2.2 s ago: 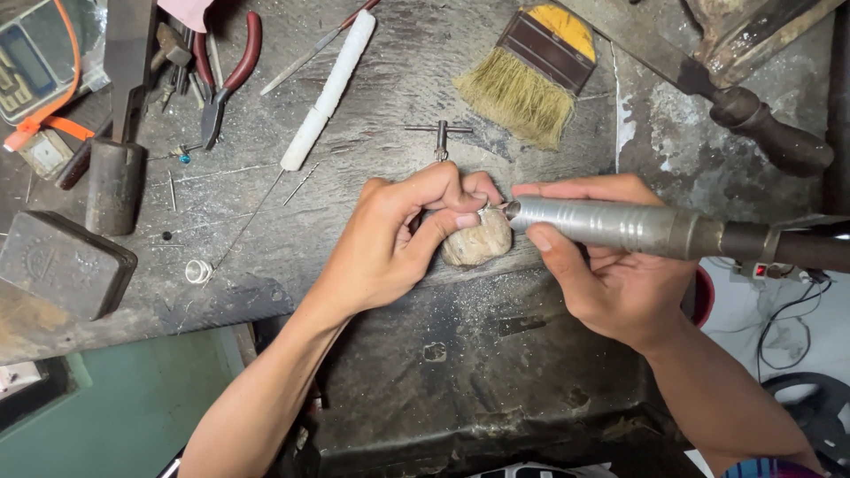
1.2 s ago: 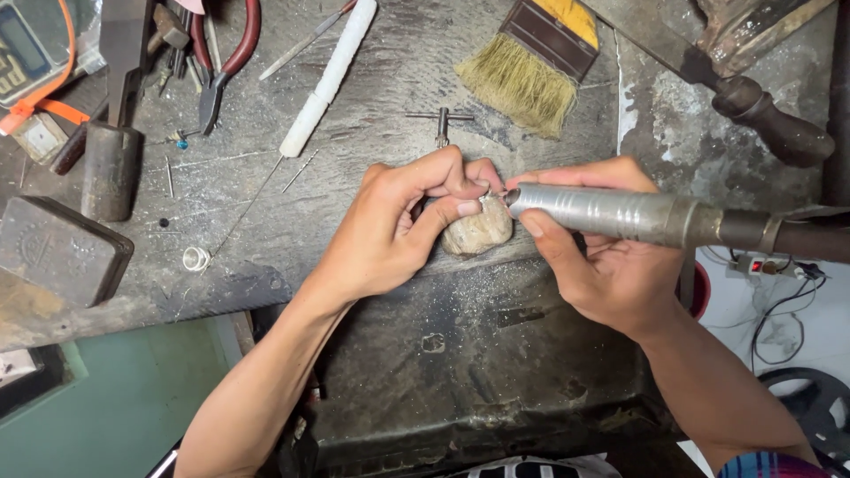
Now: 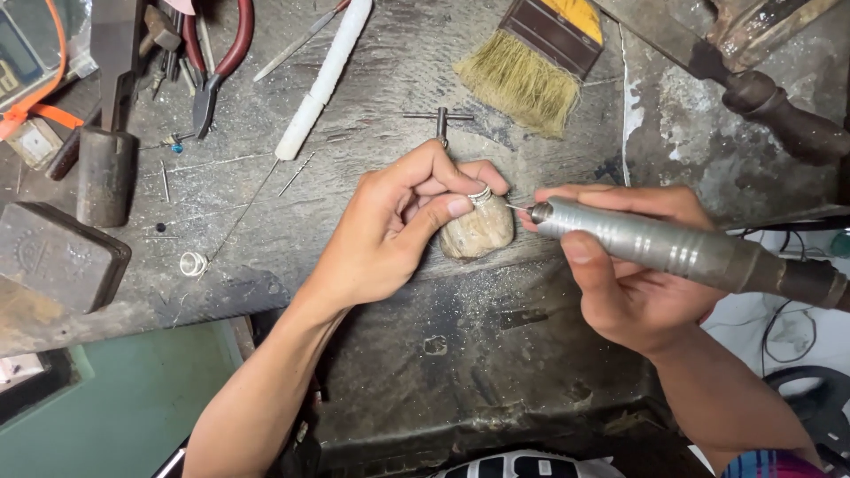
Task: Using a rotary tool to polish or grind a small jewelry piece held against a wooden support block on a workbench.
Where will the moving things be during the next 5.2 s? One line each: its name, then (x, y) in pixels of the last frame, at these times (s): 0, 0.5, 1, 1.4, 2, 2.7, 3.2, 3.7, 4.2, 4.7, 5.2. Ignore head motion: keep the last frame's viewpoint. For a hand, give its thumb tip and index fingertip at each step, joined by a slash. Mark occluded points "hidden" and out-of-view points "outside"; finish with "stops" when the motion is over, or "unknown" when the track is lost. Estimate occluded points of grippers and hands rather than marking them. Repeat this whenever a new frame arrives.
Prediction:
silver rotary tool handpiece: (651, 246) (623, 241) (616, 237) (617, 234) (613, 245) (616, 264) (641, 250) (619, 245) (623, 244) (634, 247) (654, 215)
small silver ring: (481, 195) (483, 196) (484, 197) (485, 202) (486, 203) (484, 202) (477, 191) (482, 197) (477, 193) (469, 186) (464, 186)
left hand: (468, 197)/(458, 209) (475, 204)/(465, 212) (474, 200)/(441, 218) (470, 203)/(451, 220) (473, 204)/(451, 219) (473, 203)/(452, 222) (472, 196)/(471, 183) (476, 203)/(477, 198) (475, 205)/(479, 179) (470, 202)/(467, 164) (470, 200)/(460, 163)
right hand: (568, 236)/(594, 195) (543, 238)/(566, 195) (536, 236)/(564, 197) (533, 233)/(557, 191) (524, 239)/(544, 200) (527, 254)/(551, 201) (558, 244)/(579, 199) (538, 244)/(554, 199) (548, 242)/(565, 198) (562, 241)/(581, 195) (591, 218)/(578, 174)

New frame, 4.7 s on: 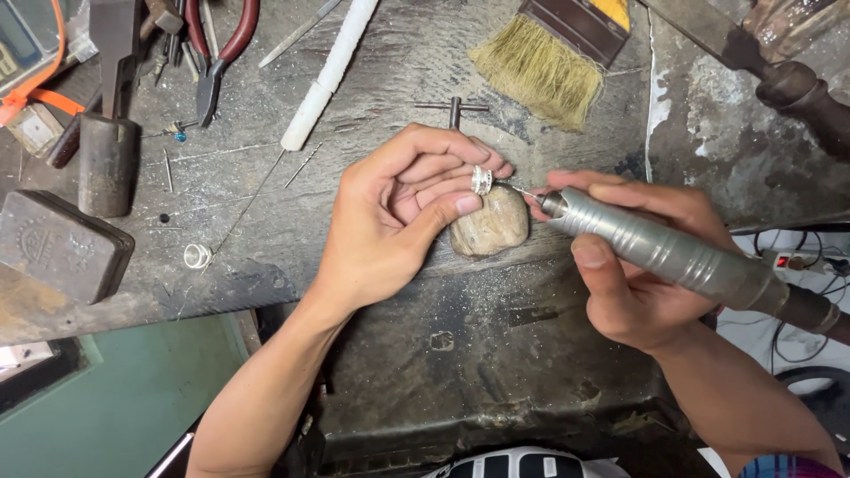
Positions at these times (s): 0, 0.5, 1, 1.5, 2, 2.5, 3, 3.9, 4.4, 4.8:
silver rotary tool handpiece: (659, 250) (681, 216) (648, 220) (639, 238) (641, 227) (636, 227) (636, 232) (651, 248) (644, 241) (639, 240)
small silver ring: (482, 181) (477, 181) (487, 187) (489, 188) (498, 195) stops
left hand: (483, 198)/(481, 157) (483, 196)/(474, 156) (484, 195)/(482, 159) (480, 200)/(493, 177) (485, 198)/(483, 210) (480, 197)/(479, 211) (480, 200)/(476, 212) (480, 196)/(482, 200) (486, 201)/(486, 195) (487, 201)/(466, 217)
right hand: (580, 242)/(602, 193) (612, 217)/(598, 170) (583, 222)/(614, 175) (566, 236)/(607, 198) (557, 229)/(595, 194) (543, 229)/(572, 186) (540, 231)/(568, 187) (569, 244)/(596, 204) (564, 241)/(595, 196) (560, 244)/(591, 195)

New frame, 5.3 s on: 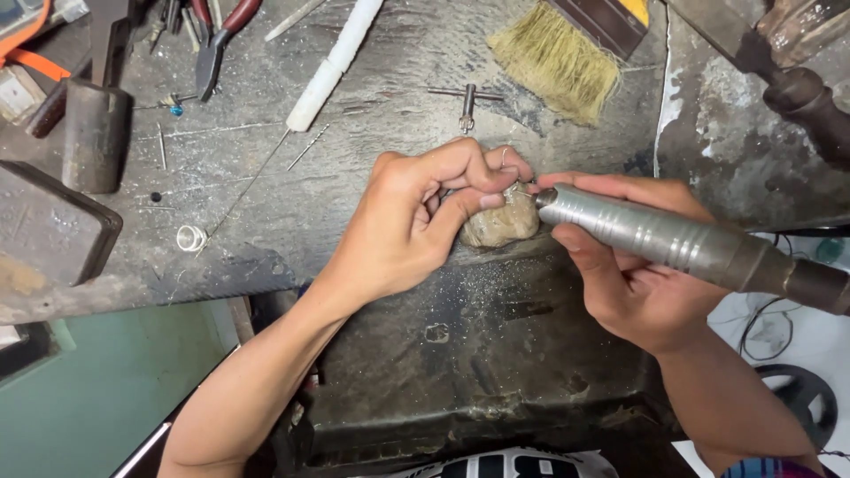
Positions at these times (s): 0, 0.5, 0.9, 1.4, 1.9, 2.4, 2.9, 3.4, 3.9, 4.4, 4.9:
silver rotary tool handpiece: (648, 232) (651, 233) (650, 237) (648, 238) (648, 241) (646, 242) (640, 254) (694, 242) (663, 230) (653, 230) (651, 230)
small silver ring: (514, 190) (514, 190) (515, 192) (515, 192) (516, 192) (515, 192) (516, 189) (505, 175) stops
left hand: (491, 189)/(485, 201) (494, 191)/(488, 203) (493, 189)/(486, 204) (494, 192)/(488, 204) (491, 190)/(488, 205) (496, 189)/(485, 207) (493, 190)/(487, 202) (501, 190)/(506, 145) (499, 190)/(498, 147) (498, 192)/(497, 152) (496, 190)/(497, 154)
right hand: (562, 231)/(578, 184) (554, 231)/(580, 181) (553, 235)/(576, 184) (549, 236)/(574, 185) (546, 237)/(571, 185) (549, 236)/(569, 184) (543, 243)/(574, 192) (609, 226)/(638, 176) (580, 223)/(597, 178) (568, 223)/(585, 185) (568, 220)/(583, 183)

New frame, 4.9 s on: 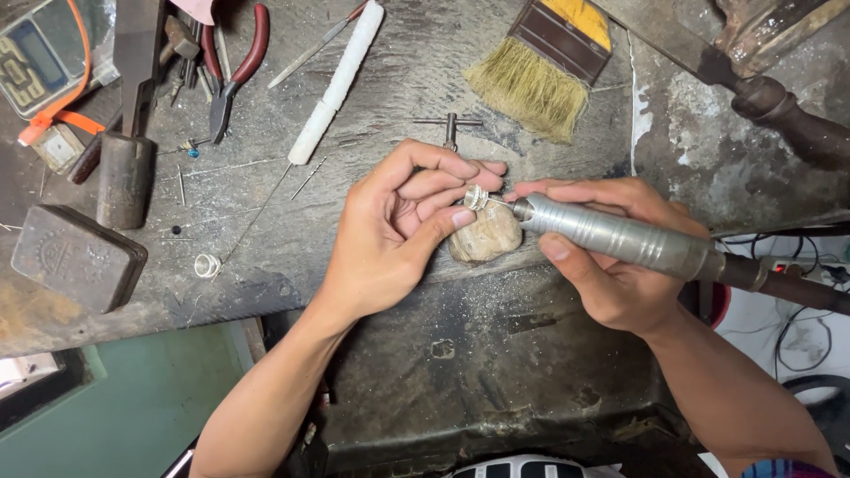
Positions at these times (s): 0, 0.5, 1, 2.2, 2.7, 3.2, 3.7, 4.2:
silver rotary tool handpiece: (619, 238) (633, 228) (635, 221) (490, 81) (450, 57) (430, 63) (439, 59) (437, 65)
small silver ring: (475, 198) (469, 200) (467, 207) (451, 199) (447, 196) (454, 193) stops
wide brush with yellow handle: (542, 66) (542, 66) (542, 66) (542, 66) (562, 35) (569, 37) stops
left hand: (472, 208)/(470, 177) (475, 215)/(453, 177) (479, 217)/(455, 177) (455, 211)/(454, 168) (464, 213)/(462, 189) (460, 209)/(463, 174) stops
right hand: (543, 233)/(554, 197) (565, 226)/(574, 186) (571, 217)/(574, 180) (413, 101)/(419, 59) (383, 75)/(388, 40) (370, 77)/(367, 40) (375, 73)/(379, 32) (377, 77)/(384, 39)

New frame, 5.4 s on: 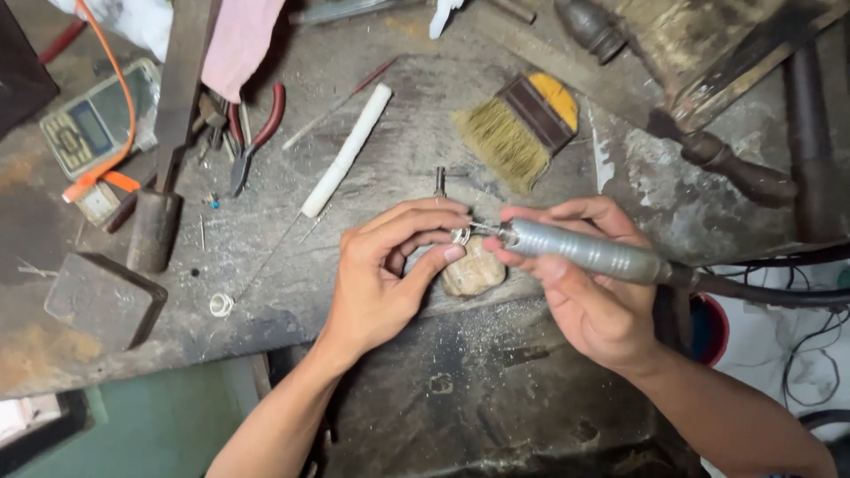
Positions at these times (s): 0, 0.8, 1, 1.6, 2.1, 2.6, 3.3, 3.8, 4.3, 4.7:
silver rotary tool handpiece: (588, 254) (613, 259) (595, 260) (591, 275) (593, 269) (590, 276) (585, 280) (577, 282) (595, 281) (594, 279)
small silver ring: (460, 235) (464, 240) (466, 242) (467, 243) (468, 240) (473, 245) (473, 249) (472, 247) (468, 240) (467, 242)
left hand: (464, 246)/(469, 224) (454, 244)/(466, 237) (462, 250)/(470, 232) (457, 250)/(469, 243) (462, 248)/(458, 264) (452, 242)/(454, 258) (451, 245)/(456, 260) (452, 250)/(461, 264) (461, 245)/(477, 221) (462, 246)/(473, 226)
right hand: (543, 265)/(547, 222) (577, 268)/(617, 247) (553, 261)/(566, 230) (537, 275)/(567, 242) (541, 267)/(572, 236) (521, 277)/(551, 243) (511, 281)/(530, 242) (512, 282)/(527, 249) (528, 277)/(549, 237) (535, 282)/(556, 244)

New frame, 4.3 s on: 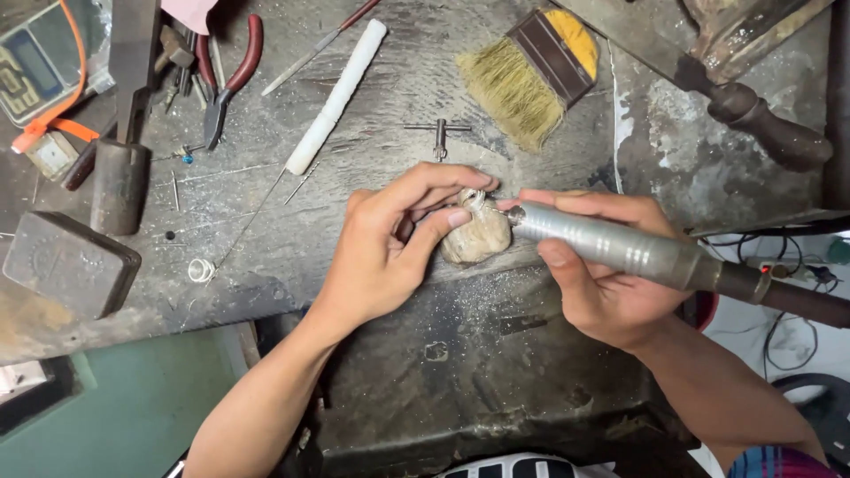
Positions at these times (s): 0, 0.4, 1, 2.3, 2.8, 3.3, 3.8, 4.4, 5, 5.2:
left hand: (466, 207)/(485, 180) (467, 208)/(479, 185) (463, 205)/(479, 197) (466, 211)/(472, 215) (462, 210)/(464, 224) stops
right hand: (540, 243)/(564, 198) (547, 248)/(572, 206) (542, 249)/(568, 206) (535, 243)/(562, 202) (525, 243)/(548, 203) (523, 243)/(545, 196) (523, 244)/(541, 196) (521, 237)/(541, 195) stops

